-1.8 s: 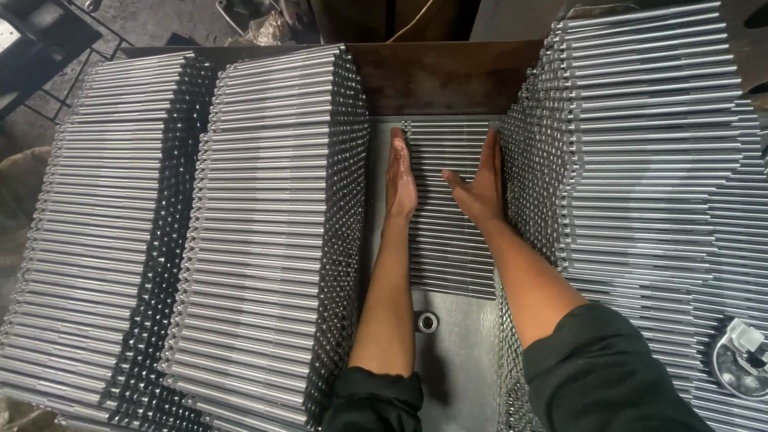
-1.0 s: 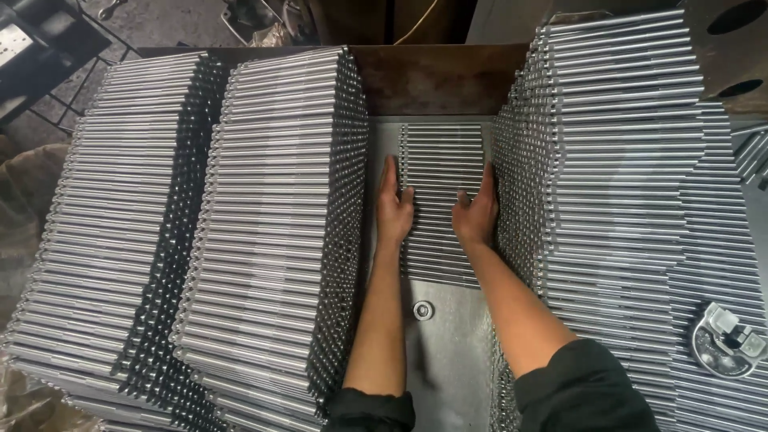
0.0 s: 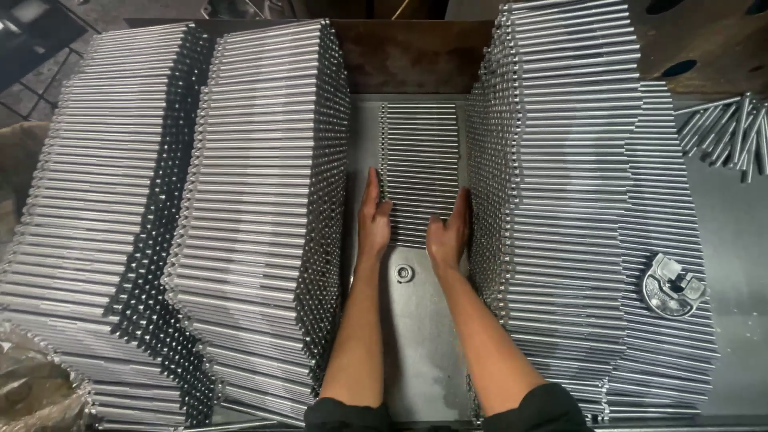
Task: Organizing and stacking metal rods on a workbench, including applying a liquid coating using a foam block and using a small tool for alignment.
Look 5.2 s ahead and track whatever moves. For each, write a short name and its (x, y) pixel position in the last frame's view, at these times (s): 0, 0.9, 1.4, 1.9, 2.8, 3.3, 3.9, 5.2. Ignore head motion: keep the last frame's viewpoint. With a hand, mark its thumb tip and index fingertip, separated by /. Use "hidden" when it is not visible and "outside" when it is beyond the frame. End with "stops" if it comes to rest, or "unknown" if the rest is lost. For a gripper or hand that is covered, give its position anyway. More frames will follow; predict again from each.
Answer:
small metal ring tool: (404, 274) (404, 274) (408, 273) (414, 288) (387, 365) (381, 350) (370, 360) hidden
handful of metal rods: hidden hidden hidden hidden (620, 281) (437, 368) (418, 371) (411, 393)
left hand: (390, 204)/(374, 170) (389, 225)/(371, 188) (409, 294)/(411, 271) (423, 282)/(425, 286) (379, 333)/(396, 358) (371, 311)/(389, 335) (364, 321)/(379, 349) (355, 337)/(391, 365)
right hand: (433, 221)/(460, 190) (425, 241)/(450, 208) (562, 303)/(616, 270) (482, 328)/(520, 268) (586, 278)/(597, 273) (439, 392)/(445, 396) (422, 400)/(429, 405) (413, 419)/(423, 416)

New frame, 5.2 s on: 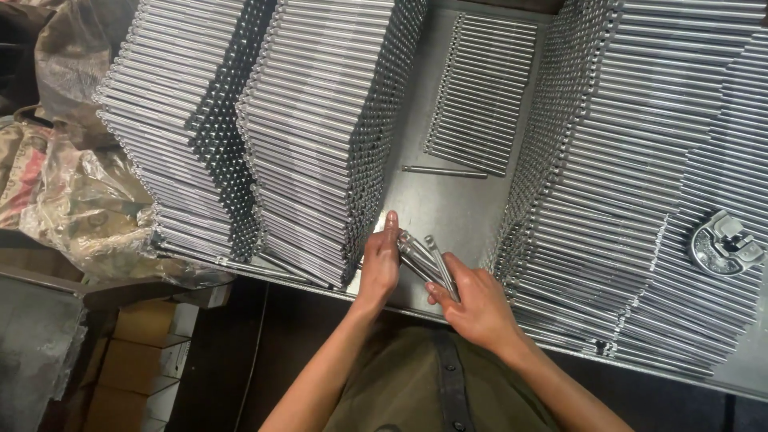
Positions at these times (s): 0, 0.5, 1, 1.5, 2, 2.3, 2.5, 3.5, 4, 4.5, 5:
handful of metal rods: (430, 266) (430, 271) (428, 265) (434, 256) (423, 278) (426, 264) (440, 273) (422, 276) (413, 279) (432, 262) (415, 267)
single metal rod: hidden hidden hidden hidden hidden (436, 231) (466, 208) stops
left hand: (387, 212)/(415, 248) (391, 205)/(406, 234) (401, 210)/(419, 244) (396, 202)/(408, 237) (358, 211)/(382, 240) (377, 210)/(393, 223) (394, 213)/(405, 251) (387, 220)/(409, 250) (386, 224)/(405, 256) (386, 218)/(404, 239) (398, 221)/(417, 253)
right hand: (426, 287)/(435, 288) (440, 286)/(433, 290) (441, 285)/(428, 275) (445, 265)/(421, 242) (450, 297)/(420, 276) (463, 284)/(427, 250) (432, 287)/(429, 294) (446, 290)/(419, 261) (446, 296)/(421, 283) (445, 275)/(433, 245) (430, 276)/(411, 266)

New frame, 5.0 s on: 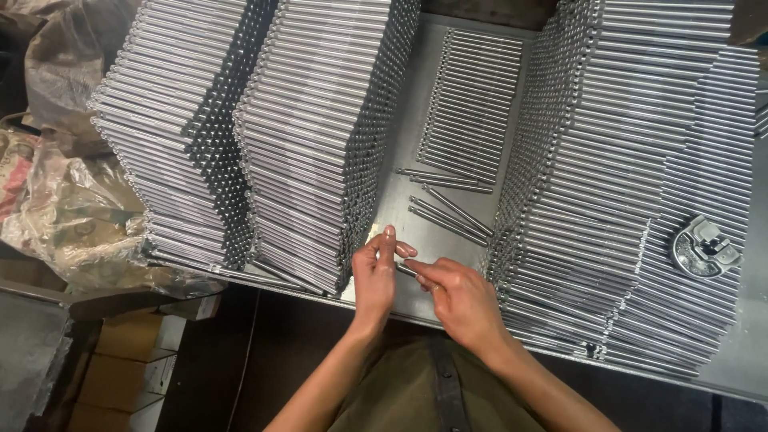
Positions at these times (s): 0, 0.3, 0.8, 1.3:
small metal ring tool: hidden hidden (400, 221) (416, 178)
handful of metal rods: (410, 271) (403, 271) (431, 214) (452, 199)
left hand: (394, 226)/(412, 257) (381, 229)/(403, 258) (412, 217)/(411, 189) (431, 172)/(417, 138)
right hand: (425, 279)/(406, 270) (417, 273)/(399, 265) (441, 241)/(445, 207) (459, 221)/(440, 179)

